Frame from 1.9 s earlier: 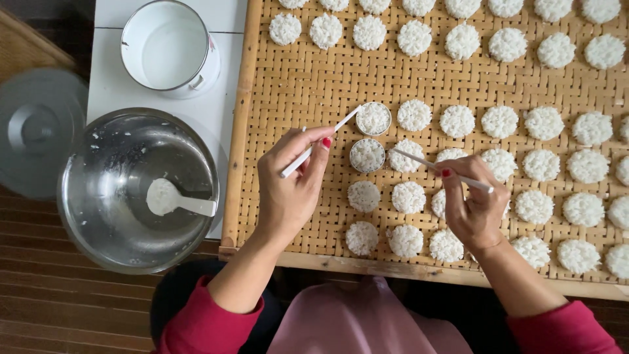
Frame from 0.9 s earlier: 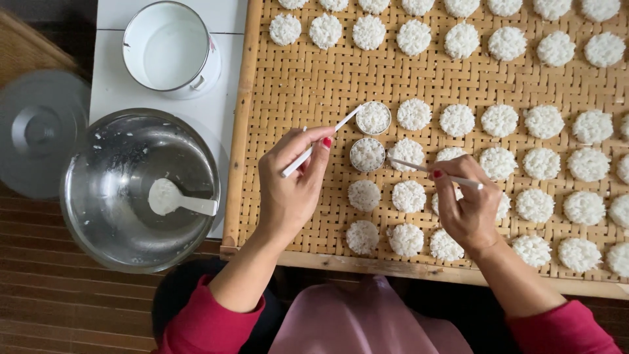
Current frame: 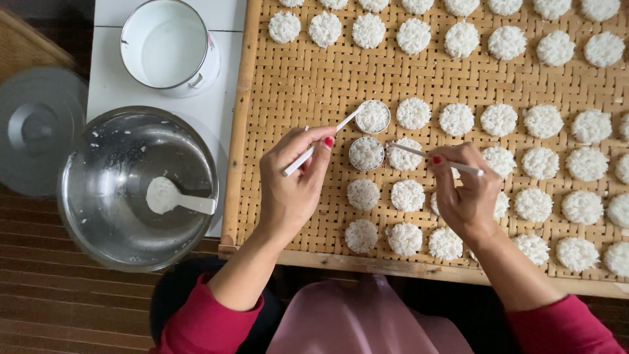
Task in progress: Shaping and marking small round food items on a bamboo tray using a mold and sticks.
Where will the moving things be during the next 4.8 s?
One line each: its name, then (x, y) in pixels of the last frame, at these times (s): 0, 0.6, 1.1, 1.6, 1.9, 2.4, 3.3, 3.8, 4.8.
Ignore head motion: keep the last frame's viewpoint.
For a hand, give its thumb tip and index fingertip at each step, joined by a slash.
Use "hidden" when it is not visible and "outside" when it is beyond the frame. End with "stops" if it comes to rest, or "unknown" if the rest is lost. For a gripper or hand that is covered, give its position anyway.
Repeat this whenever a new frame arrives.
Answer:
white chopstick: (322, 141) (323, 139) (323, 140) (322, 140) (323, 140) (322, 140) (321, 141) (323, 142) (278, 161)
white chopstick: (435, 158) (426, 158) (432, 160) (427, 165) (428, 161) (428, 164) (442, 152) (438, 147) (454, 156)
left hand: (327, 140)/(333, 128) (326, 141)/(332, 129) (325, 141)/(331, 129) (326, 142)/(332, 130) (326, 142)/(332, 130) (327, 142)/(332, 129) (325, 143)/(331, 131) (326, 143)/(333, 131) (282, 144)/(298, 150)
right hand: (442, 152)/(432, 155) (429, 153)/(420, 157) (436, 154)/(426, 159) (432, 158)/(424, 164) (434, 155)/(423, 159) (431, 160)/(423, 164) (444, 147)/(435, 152) (443, 144)/(434, 149) (455, 148)/(449, 156)

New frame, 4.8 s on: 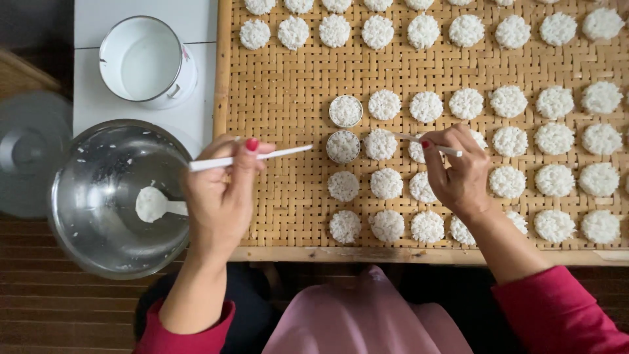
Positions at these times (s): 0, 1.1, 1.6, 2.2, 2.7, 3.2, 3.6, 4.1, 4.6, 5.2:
white chopstick: (252, 157) (169, 283) (179, 281) (191, 277) (191, 278) (194, 280) (194, 279) (199, 281) (194, 286) (125, 241)
white chopstick: (429, 145) (420, 153) (432, 156) (423, 155) (424, 154) (432, 155) (426, 152) (420, 157) (450, 133) (462, 118)
left hand: (253, 140)/(270, 146) (121, 258)/(160, 268) (133, 254)/(171, 266) (140, 243)/(179, 256) (140, 243)/(179, 258) (140, 244)/(180, 259) (141, 241)/(181, 257) (146, 241)/(186, 260) (165, 248)/(196, 258) (99, 201)/(93, 196)
right hand: (429, 137)/(424, 145) (419, 143)/(413, 152) (434, 146)/(424, 154) (424, 148)/(418, 157) (428, 145)/(420, 154) (434, 145)/(423, 154) (427, 143)/(420, 151) (429, 146)/(415, 153) (453, 123)/(444, 129) (509, 129)/(483, 124)

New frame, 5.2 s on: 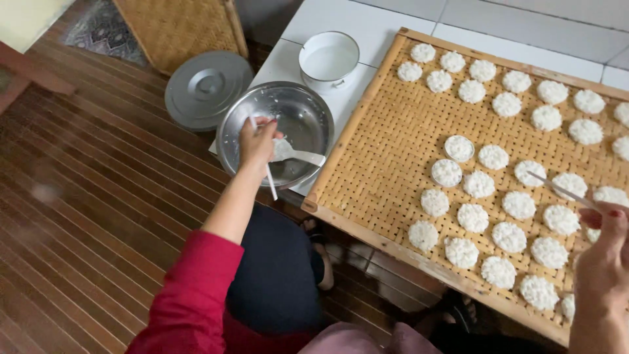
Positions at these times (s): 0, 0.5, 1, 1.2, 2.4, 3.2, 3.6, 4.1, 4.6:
white chopstick: (264, 159) (288, 48) (289, 70) (291, 67) (106, 227) (135, 312) (144, 337) outside (194, 352)
white chopstick: (575, 196) (567, 219) (558, 228) (548, 217) (327, 184) hidden hidden (293, 257) (276, 245)
white enamel pot: (329, 60) (329, 60) (330, 46) (330, 38) (155, 180) (164, 272) (165, 292) (175, 313) (183, 304)
steel bowl with rice paddle: (276, 135) (276, 135) (276, 135) (276, 135) (260, 156) (204, 268) (240, 243) (243, 247) (241, 237)
left hand: (274, 123)/(270, 120) (291, 64)/(291, 64) (301, 65)/(298, 63) (301, 60)/(299, 59) (134, 206)/(132, 201) unknown
right hand: (619, 217)/(593, 209) (605, 226)/(586, 231) (584, 230)/(566, 231) (574, 218)/(558, 220) (308, 168)/(311, 178) (237, 247)/(243, 250) (273, 237)/(281, 237) (274, 251)/(289, 255) (258, 246)/(265, 243)

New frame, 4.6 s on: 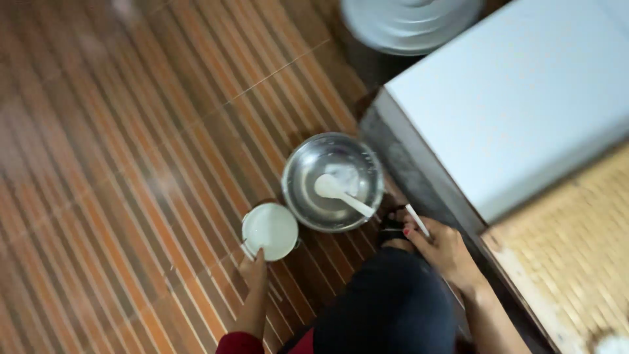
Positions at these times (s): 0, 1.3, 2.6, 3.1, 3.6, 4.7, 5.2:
white chopstick: (258, 268) (433, 170) (456, 238) outside (587, 326) (517, 339) (519, 338)
white chopstick: (430, 241) outside outside outside outside outside outside
white enamel pot: (270, 231) outside outside outside outside hidden hidden
woven bamboo tray: (575, 261) outside outside stops
left hand: (261, 249)/(258, 253) (468, 176)/(457, 167) (490, 192)/(485, 190) outside (614, 271)/(623, 278) (520, 309)/(519, 303) (523, 309)/(519, 301)
right hand: (408, 232)/(408, 225) outside outside outside outside outside outside

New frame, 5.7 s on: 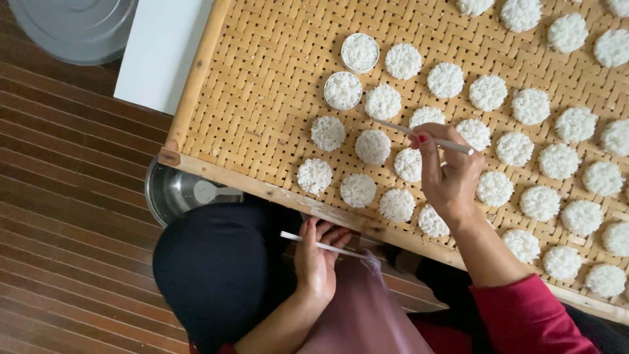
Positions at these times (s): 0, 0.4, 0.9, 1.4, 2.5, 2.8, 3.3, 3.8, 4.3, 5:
white chopstick: (423, 136) (427, 114) (411, 91) (422, 92) (426, 105) (450, 110) (461, 126) (479, 121) (481, 109) (527, 101)
left hand: (310, 223)/(324, 212) (316, 228)/(324, 218) (318, 229)/(327, 220) (320, 229)/(328, 219) (320, 227)/(328, 214) (319, 225)/(328, 216) (319, 224)/(329, 216) (319, 224)/(329, 218) (328, 231)/(333, 221) (329, 232)/(334, 223)
right hand: (424, 130)/(418, 129) (426, 105)/(417, 108) (405, 81)/(400, 92) (423, 85)/(417, 91) (426, 100)/(422, 100) (447, 103)/(440, 106) (461, 117)/(453, 120) (485, 116)/(474, 115) (486, 100)/(476, 101) (537, 99)/(529, 93)

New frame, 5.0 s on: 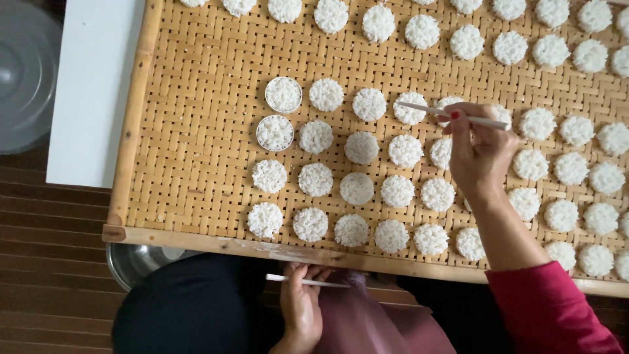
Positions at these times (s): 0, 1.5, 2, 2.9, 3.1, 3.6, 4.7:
white chopstick: (452, 114) (449, 147) (457, 166) (472, 167) (476, 166) (465, 166) (508, 171)
right hand: (460, 111)/(452, 106) (454, 141)/(449, 142) (463, 157)/(451, 162) (474, 157)/(465, 162) (480, 157)/(469, 162) (468, 157)/(459, 163) (508, 159)/(498, 164)

